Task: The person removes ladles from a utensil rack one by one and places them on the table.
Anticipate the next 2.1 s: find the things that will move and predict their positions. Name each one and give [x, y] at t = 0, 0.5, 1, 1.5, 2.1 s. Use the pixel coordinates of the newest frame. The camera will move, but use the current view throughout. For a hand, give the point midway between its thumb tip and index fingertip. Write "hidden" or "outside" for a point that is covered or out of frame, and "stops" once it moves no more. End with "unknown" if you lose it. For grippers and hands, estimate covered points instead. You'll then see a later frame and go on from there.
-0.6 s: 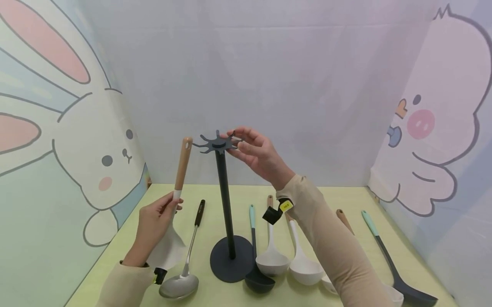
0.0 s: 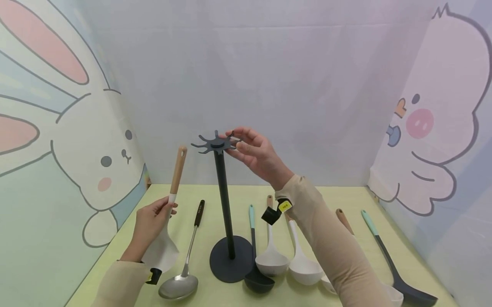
white spatula with wooden handle: [170, 208] [167, 213] [165, 219] [166, 225] [164, 229]
left hand: [170, 203] [166, 207] [164, 213] [165, 219] [163, 223]

